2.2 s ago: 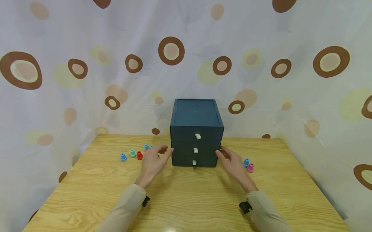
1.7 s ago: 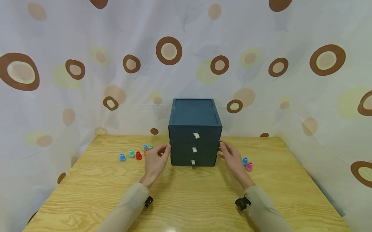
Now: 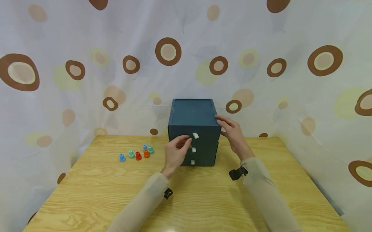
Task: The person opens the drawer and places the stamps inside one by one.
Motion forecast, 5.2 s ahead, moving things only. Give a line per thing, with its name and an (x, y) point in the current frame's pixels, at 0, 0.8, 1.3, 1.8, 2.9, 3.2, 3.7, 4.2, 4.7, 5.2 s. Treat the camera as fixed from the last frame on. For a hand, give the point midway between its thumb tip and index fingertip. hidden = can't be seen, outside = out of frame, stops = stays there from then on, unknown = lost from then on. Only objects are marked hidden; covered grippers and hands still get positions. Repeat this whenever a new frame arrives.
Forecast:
dark blue top drawer with white tab: (195, 133) (195, 133) (194, 133) (195, 135) (195, 143) (195, 144) (195, 147) (195, 150) (195, 152) (196, 153)
left hand: (195, 138) (202, 135) (202, 136) (201, 139) (202, 147) (202, 149) (203, 152) (203, 156) (203, 159) (204, 160)

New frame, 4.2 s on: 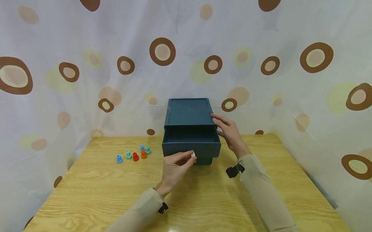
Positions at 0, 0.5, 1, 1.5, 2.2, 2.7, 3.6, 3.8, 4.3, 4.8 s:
left hand: (198, 154) (199, 158) (200, 158) (199, 158) (199, 158) (191, 159) (155, 156) (151, 155) (148, 152) (145, 153)

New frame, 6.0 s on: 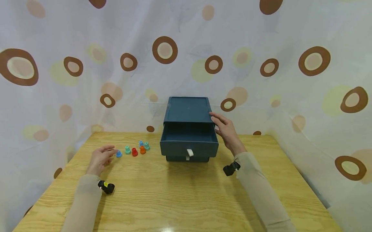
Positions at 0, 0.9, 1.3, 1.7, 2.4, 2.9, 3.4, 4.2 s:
small blue stamp: (119, 154) (119, 153) (119, 153) (119, 153) (118, 154) (116, 147) (118, 139) (122, 135)
left hand: (124, 146) (126, 152) (128, 151) (128, 151) (127, 150) (124, 143) (127, 137) (131, 133)

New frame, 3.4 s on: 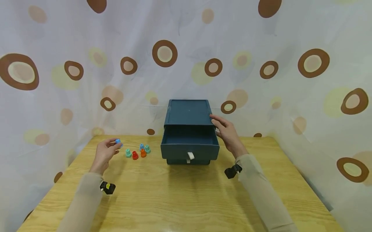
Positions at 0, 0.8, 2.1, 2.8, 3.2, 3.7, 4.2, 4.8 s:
small blue stamp: (119, 142) (122, 138) (136, 132) (144, 128) (150, 127) (157, 125) (161, 124) (173, 125)
left hand: (127, 140) (131, 136) (144, 131) (152, 126) (157, 124) (164, 123) (167, 122) (179, 123)

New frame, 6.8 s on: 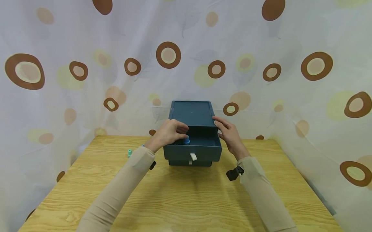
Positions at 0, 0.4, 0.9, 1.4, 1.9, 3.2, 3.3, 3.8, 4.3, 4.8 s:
left hand: (193, 133) (193, 131) (187, 127) (177, 125) (169, 128) (149, 139) (148, 139) (142, 142) (140, 142) (137, 144)

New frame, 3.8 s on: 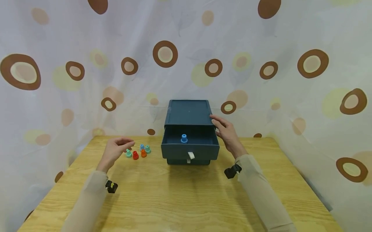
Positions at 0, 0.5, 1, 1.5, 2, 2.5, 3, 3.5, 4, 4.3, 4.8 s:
small mint green stamp: (128, 153) (128, 153) (128, 153) (128, 153) (128, 153) (129, 153) (130, 154) (129, 153) (128, 147) (129, 144) (133, 139)
left hand: (140, 141) (138, 142) (135, 144) (136, 146) (137, 148) (137, 150) (139, 151) (137, 149) (136, 143) (137, 140) (140, 135)

